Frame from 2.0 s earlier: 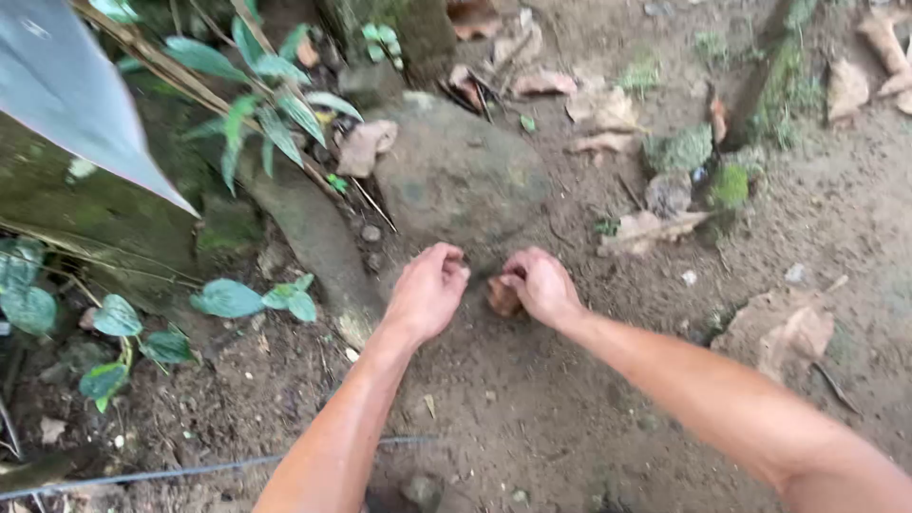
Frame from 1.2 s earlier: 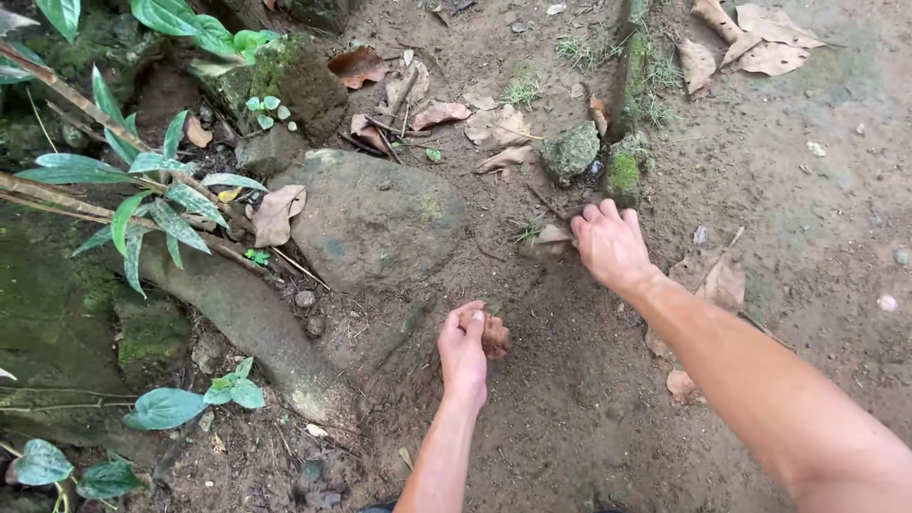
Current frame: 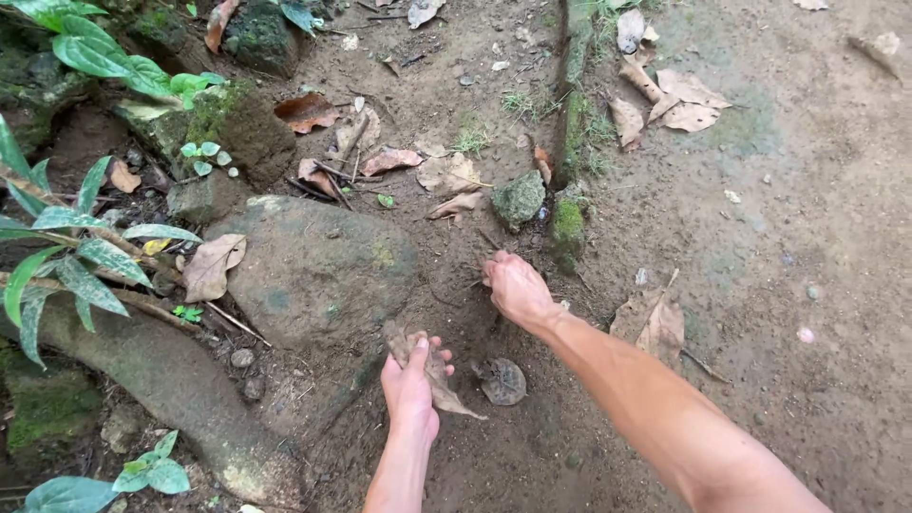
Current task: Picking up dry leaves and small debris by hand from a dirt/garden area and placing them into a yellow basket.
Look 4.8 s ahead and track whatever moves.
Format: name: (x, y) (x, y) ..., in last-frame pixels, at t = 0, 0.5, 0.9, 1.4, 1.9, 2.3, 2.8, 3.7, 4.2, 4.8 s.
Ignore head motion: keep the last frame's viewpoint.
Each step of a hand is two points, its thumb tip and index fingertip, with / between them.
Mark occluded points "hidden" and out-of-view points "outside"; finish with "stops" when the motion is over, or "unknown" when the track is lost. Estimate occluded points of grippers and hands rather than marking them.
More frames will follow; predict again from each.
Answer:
bunch of dry leaves and twigs: (432, 378) (469, 364) (389, 386) (435, 368) (460, 381) (446, 382) (484, 386) (518, 379) (547, 410) (513, 397)
round grey-brown leaf: (502, 380) (484, 371) (470, 364) (452, 354) (466, 382) (475, 384) (488, 386) hidden hidden hidden
large brown dry leaf: (651, 326) (651, 326) (651, 326) (651, 326) (651, 326) (613, 321) (603, 295) (542, 377) (585, 414) (548, 395)
small reddish dry leaf: (634, 399) (634, 399) (634, 399) (634, 399) (634, 399) (634, 399) (634, 399) (628, 388) (557, 355) hidden
short dark twig: (705, 366) (705, 366) (705, 366) (705, 366) (705, 366) (705, 366) (705, 366) (705, 366) (705, 366) (658, 319)
left hand: (421, 340)/(423, 334) (438, 310)/(453, 313) (383, 345)/(389, 342) (430, 329)/(435, 328) (464, 339)/(464, 335) (442, 334)/(448, 343) (476, 345)/(475, 349) (505, 341)/(494, 332) (528, 362)/(524, 354) (484, 345)/(475, 338)
right hand: (500, 277)/(496, 275) (461, 340)/(460, 334) (460, 405)/(450, 350) (450, 337)/(446, 329) (499, 333)/(496, 325) (607, 313)/(600, 288) (604, 274)/(608, 274) (625, 392)/(655, 363) (550, 368)/(551, 348) (654, 329)/(655, 325)

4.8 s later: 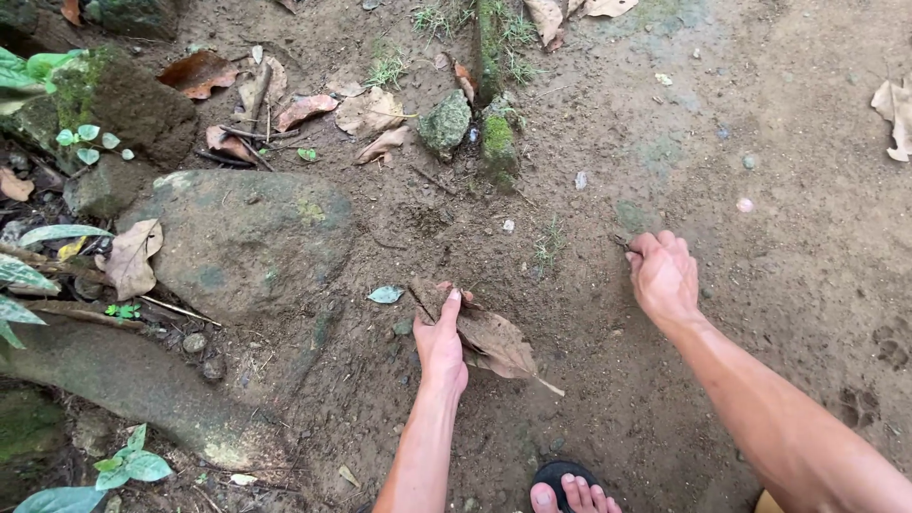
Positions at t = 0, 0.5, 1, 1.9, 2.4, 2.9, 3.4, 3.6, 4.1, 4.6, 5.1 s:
bunch of dry leaves and twigs: (489, 339) (477, 348) (411, 385) (478, 340) (480, 343) (479, 341) (441, 308) (412, 301) (335, 280) (334, 292) (341, 263)
short dark twig: (624, 244) (451, 338) hidden hidden hidden hidden hidden hidden hidden hidden hidden
curled tan dry leaf: (382, 145) (382, 145) (382, 145) (382, 145) (382, 145) (382, 145) (382, 145) (382, 145) (344, 149) (341, 156) hidden
left hand: (453, 291)/(446, 285) (448, 296)/(444, 292) (358, 354)/(356, 348) (434, 293)/(428, 289) (441, 300)/(432, 295) (441, 294)/(434, 292) (403, 262)/(402, 260) (368, 254)/(359, 252) (294, 230)/(289, 230) (290, 250)/(286, 251) (303, 217)/(291, 220)
right hand: (632, 252)/(634, 247) (460, 324)/(447, 313) (412, 305)/(405, 290) (579, 182)/(598, 168) (590, 170)/(597, 159) (490, 234)/(489, 228) (423, 269)/(408, 257) (417, 228)/(413, 216) (362, 147)/(347, 140) (361, 162)/(362, 161) (326, 234)/(329, 231)

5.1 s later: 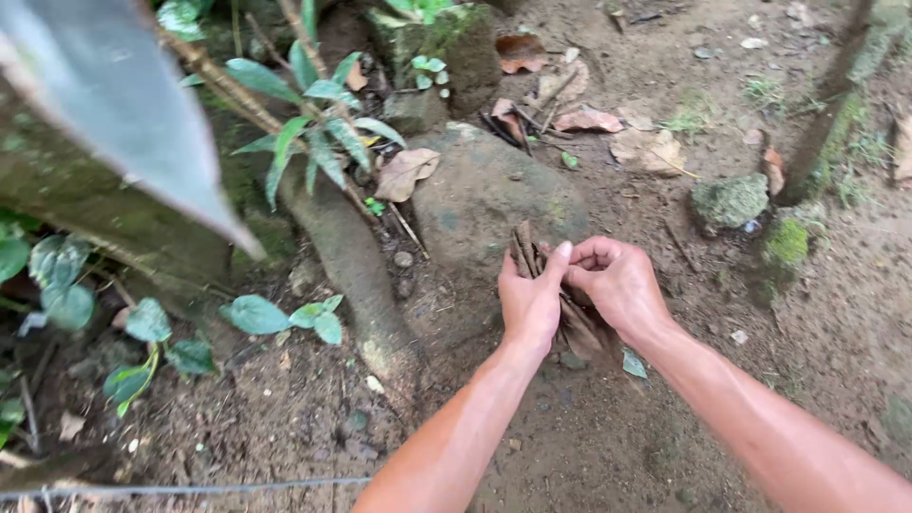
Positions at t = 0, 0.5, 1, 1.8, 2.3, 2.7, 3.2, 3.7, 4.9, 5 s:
bunch of dry leaves and twigs: (567, 302) (411, 302) (387, 297) (372, 305) (387, 295) (403, 266) (380, 284) (429, 272) (572, 271) (612, 262)
broad pinkish-brown dry leaf: (405, 172) (405, 172) (398, 150) (337, 266) (348, 258) (350, 233) (310, 255) (364, 235) (551, 199) (625, 190)
thin pale stick: (408, 229) (408, 229) (408, 229) hidden hidden (384, 241) (408, 268) (460, 262) hidden hidden
left hand: (564, 247)/(542, 239) (375, 259)/(373, 261) (358, 251)/(356, 254) (350, 269)/(344, 261) (364, 264)/(359, 256) (381, 235)/(377, 235) (350, 255)/(345, 261) (402, 244)/(397, 249) (573, 236)/(558, 229) (625, 238)/(601, 226)
right hand: (563, 267)/(565, 265) (449, 159)/(430, 163) (430, 160)/(430, 161) (404, 232)/(405, 208) (397, 230)/(398, 224) (401, 252)/(397, 240) (427, 191)/(418, 169) (418, 152)/(421, 146) (588, 241)/(589, 254) (642, 250)/(628, 266)

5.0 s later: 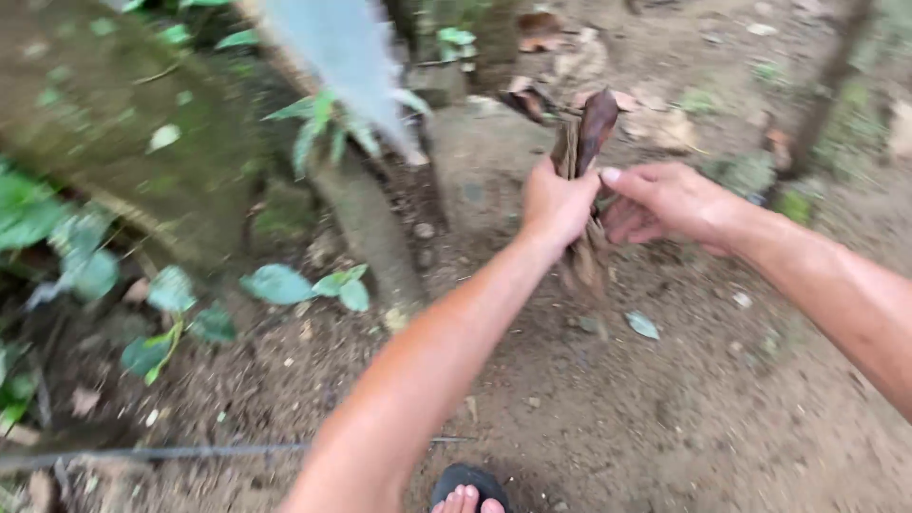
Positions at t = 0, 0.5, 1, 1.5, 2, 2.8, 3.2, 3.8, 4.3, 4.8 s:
bunch of dry leaves and twigs: (587, 192) (775, 187) outside outside outside hidden hidden hidden hidden hidden
broad pinkish-brown dry leaf: (597, 123) (869, 116) outside hidden hidden hidden hidden hidden hidden hidden
left hand: (598, 169)/(577, 164) (812, 179)/(792, 160) outside outside outside outside outside (509, 509)/(513, 495) (511, 506)/(519, 495) (508, 491)/(519, 485)
right hand: (613, 175)/(601, 198) (812, 239)/(814, 279) outside outside outside outside outside outside outside/(659, 512) outside

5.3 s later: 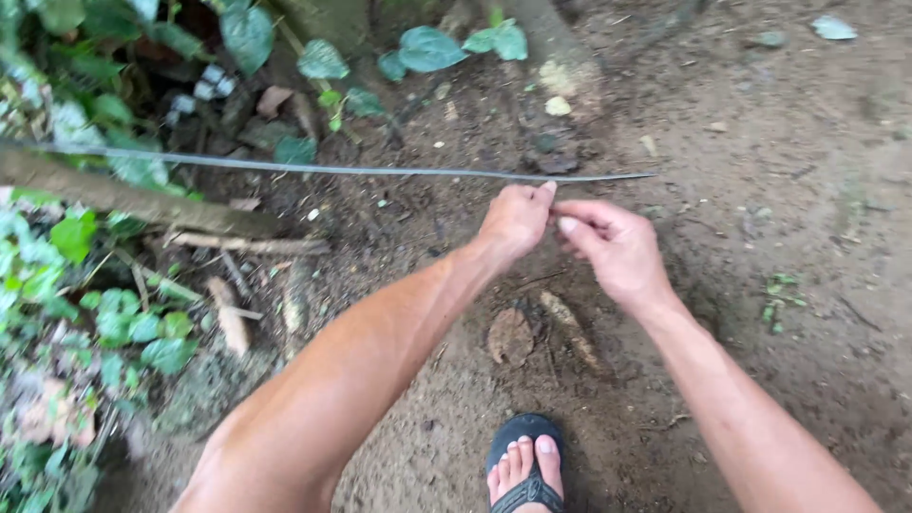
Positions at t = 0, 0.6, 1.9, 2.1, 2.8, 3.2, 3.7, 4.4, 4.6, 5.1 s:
round brown dry leaf: (510, 336) (491, 291) hidden hidden hidden hidden hidden hidden hidden hidden
left hand: (547, 182)/(549, 217) (485, 211)/(481, 228) (498, 226)/(485, 247) (475, 225)/(473, 245) (480, 220)/(483, 239) (470, 212)/(468, 235) (475, 235)/(465, 257) (480, 217)/(471, 235) (470, 180)/(455, 207) (374, 87)/(376, 105)
right hand: (563, 229)/(553, 221) (495, 294)/(499, 281) (496, 237)/(495, 226) (503, 238)/(498, 222) (516, 234)/(516, 232) (499, 238)/(489, 228) (557, 178)/(549, 162) (551, 166)/(543, 155) (484, 186)/(484, 175) (449, 92)/(436, 77)

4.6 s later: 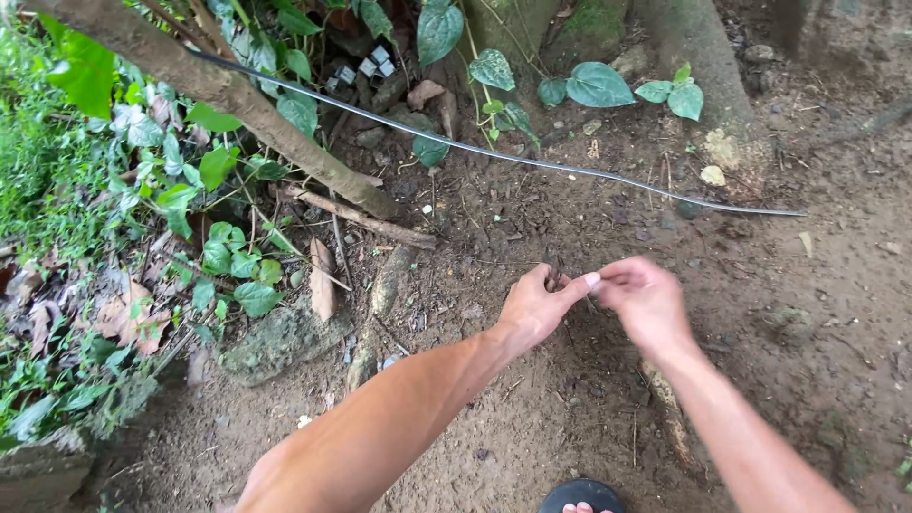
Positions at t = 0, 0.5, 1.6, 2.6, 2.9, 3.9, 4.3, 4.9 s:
long tan leaf with thin twigs: (322, 279) (322, 279) (396, 307) hidden hidden hidden hidden hidden
left hand: (591, 279)/(560, 296) (511, 158)/(504, 173) (422, 333)/(429, 325) outside unknown
right hand: (596, 285)/(597, 273) (597, 192)/(582, 172) (473, 352)/(467, 318) outside unknown

